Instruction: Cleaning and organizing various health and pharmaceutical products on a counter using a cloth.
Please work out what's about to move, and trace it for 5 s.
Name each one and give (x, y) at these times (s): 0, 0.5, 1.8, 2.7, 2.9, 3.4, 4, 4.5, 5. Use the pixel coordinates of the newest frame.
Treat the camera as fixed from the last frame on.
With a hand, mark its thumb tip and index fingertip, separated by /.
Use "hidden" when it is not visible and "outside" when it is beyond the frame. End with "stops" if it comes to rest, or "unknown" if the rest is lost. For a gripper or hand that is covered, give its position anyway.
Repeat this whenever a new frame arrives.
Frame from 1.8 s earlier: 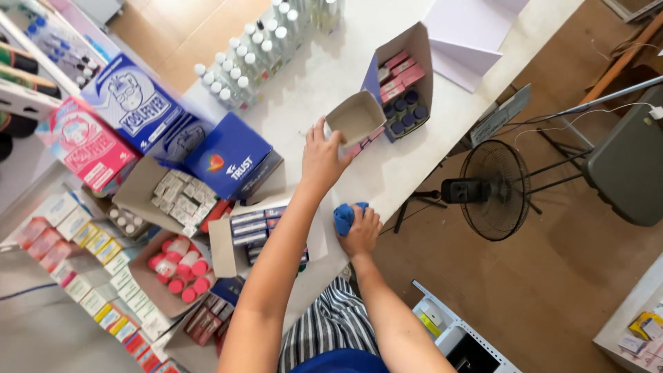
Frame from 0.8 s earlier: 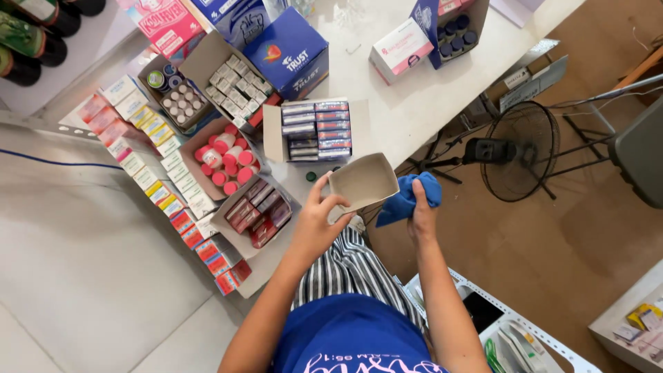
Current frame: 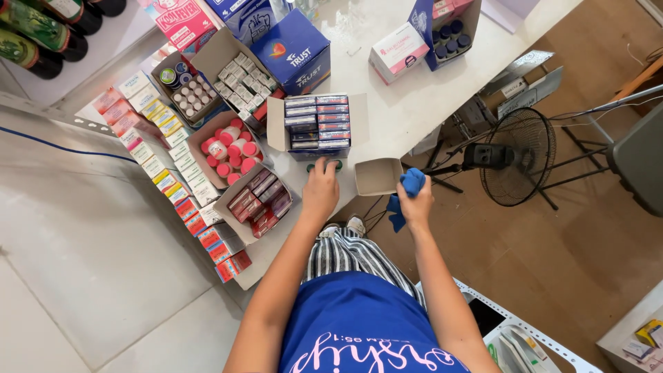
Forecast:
blue cloth: (406, 194) (402, 188) (375, 189) (380, 191) (379, 191) (383, 188) (379, 191) (356, 183) (368, 164)
small open cardboard box: (378, 177) (372, 171) (342, 175) (342, 177) (341, 174) (348, 173) (347, 175) (326, 171) (307, 162)
small green-capped bottle: (338, 165) (339, 166) (363, 166) (353, 165) stops
small green-capped bottle: (310, 168) (310, 168) (310, 168) hidden hidden hidden (338, 163) (314, 154) (314, 154)
left hand: (333, 182)/(334, 163) (338, 172)/(334, 159) (358, 174)/(356, 161) (313, 183)/(309, 163) (311, 175)/(311, 166) (328, 174)/(330, 168) (337, 177)/(332, 164) (337, 208)/(326, 191) (344, 188)/(335, 171)
right hand: (399, 182)/(415, 175) (392, 176)/(410, 170) (363, 185)/(377, 171) (367, 184)/(381, 173) (366, 184)/(381, 175) (371, 185)/(384, 176) (367, 184)/(380, 173) (345, 178)/(355, 167) (358, 156)/(371, 148)

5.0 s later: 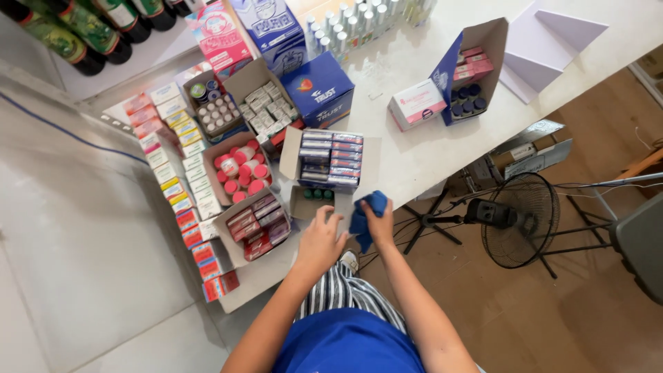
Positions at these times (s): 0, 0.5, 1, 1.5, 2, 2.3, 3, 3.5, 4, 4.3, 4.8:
blue cloth: (369, 212) (394, 170) (395, 166) (403, 161) (409, 171) (413, 176) (402, 170) (450, 213) (426, 214) (391, 203) (364, 192)
small open cardboard box: (312, 203) (327, 196) stops
blue TRUST box: (330, 160) (340, 150) (344, 151) (350, 146) (350, 146) (350, 146) (350, 146) (350, 146) (350, 146) (344, 152) (344, 155)
tall open blue carton: (469, 74) (469, 74) (469, 74) (469, 74) (476, 79) (472, 86) (495, 99) (438, 178) (419, 168) stops
left hand: (344, 234)/(337, 217) (376, 149)/(371, 128) (334, 137)/(321, 118) (421, 137)/(420, 122) (477, 79)/(456, 55) (473, 82)/(459, 73) (466, 82)/(463, 93) (409, 153)/(407, 151) (392, 153)/(389, 136) (309, 148)/(292, 135) (320, 137)/(311, 129)
right hand: (360, 203)/(374, 197) (384, 182)/(399, 163) (381, 170)/(399, 161) (393, 167)/(404, 160) (399, 178)/(408, 169) (400, 178)/(409, 172) (396, 175)/(410, 163) (462, 201)/(464, 199) (424, 203)/(436, 199) (386, 199)/(405, 172) (356, 204)/(356, 178)

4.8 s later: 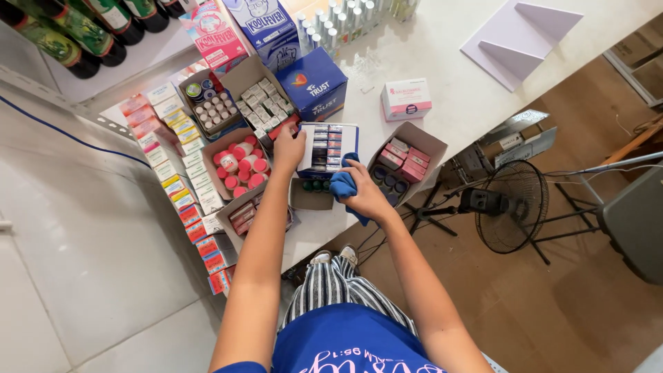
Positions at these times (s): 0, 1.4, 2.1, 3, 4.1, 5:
blue cloth: (346, 188) (345, 195) (340, 198) (368, 211) (350, 188) (348, 187)
left hand: (302, 130)/(292, 123) (320, 102)/(316, 107) (314, 124)/(310, 106) (305, 162)/(309, 141) (306, 146)/(299, 139) (303, 147)/(299, 145)
right hand: (339, 200)/(338, 173) (341, 202)/(342, 182) (336, 203)/(338, 183) (358, 204)/(363, 181) (341, 183)/(343, 164) (341, 183)/(343, 166)

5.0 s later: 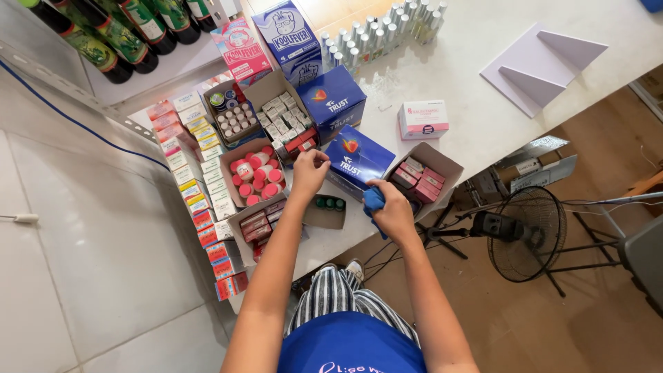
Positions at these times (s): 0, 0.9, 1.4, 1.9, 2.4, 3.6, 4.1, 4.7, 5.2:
left hand: (328, 161)/(325, 159) (336, 164)/(327, 153) (333, 160)/(325, 149) (332, 166)/(322, 149) (331, 164)/(326, 153) (355, 183)/(355, 180) (362, 191)/(353, 183) (355, 185)/(359, 182) (355, 189)/(361, 171)
right hand: (366, 199)/(370, 182) (370, 187)/(380, 173) (369, 188)/(378, 174) (366, 196)/(370, 180) (370, 191)/(376, 178) (372, 196)/(370, 182) (372, 205)/(366, 181) (369, 214)/(368, 185) (371, 218)/(370, 181)

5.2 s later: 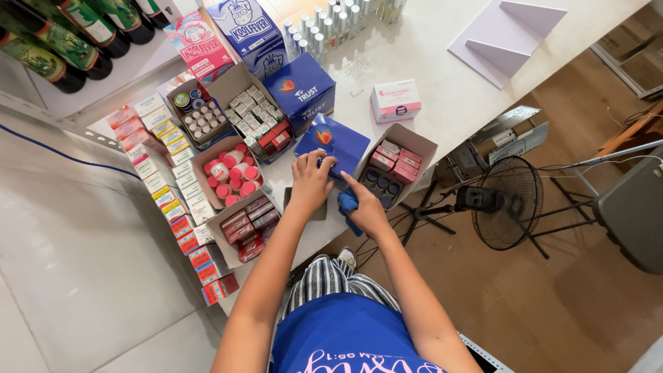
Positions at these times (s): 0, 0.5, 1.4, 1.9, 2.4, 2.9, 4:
blue cloth: (347, 206) (345, 214) (348, 192) (345, 190) (344, 194) (348, 190) (396, 214)
blue TRUST box: (333, 147) (334, 151) (362, 109) (399, 40) (431, 31) (419, 33) (419, 33)
left hand: (330, 181)/(334, 162) (363, 175)/(334, 128) (384, 135)/(370, 71) (430, 48)/outside (455, 41)/outside (441, 82)/(434, 52) (374, 155)/(371, 153)
right hand: (349, 208)/(344, 172) (342, 212)/(347, 194) (347, 192)/(350, 174) (346, 189)/(351, 174) (342, 193)/(348, 178) (347, 188)/(352, 177) (392, 208)/(406, 196)

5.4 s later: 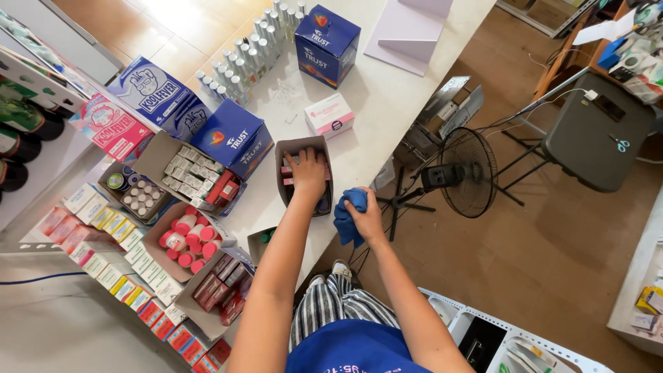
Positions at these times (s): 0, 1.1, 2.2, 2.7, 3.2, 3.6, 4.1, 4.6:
blue cloth: (351, 213) (368, 204) (324, 259) (333, 240) (287, 246) (315, 232) (348, 213) (349, 218)
bunch of small pink medicine boxes: (314, 166) (337, 211) (309, 240) (307, 246) (286, 266) (296, 245) (317, 231) (314, 225)
left hand: (317, 176)/(316, 154) (350, 225)/(320, 211) (315, 243)/(309, 236) (290, 248)/(295, 227) (274, 263)/(285, 221) (273, 241)/(288, 217) (298, 223)/(315, 208) (276, 220)/(306, 203)
right hand: (345, 201)/(355, 190) (359, 212)/(377, 186) (310, 293)/(329, 238) (317, 257)/(330, 240) (279, 258)/(286, 231) (301, 257)/(308, 228) (333, 231)/(345, 206) (335, 236)/(356, 201)

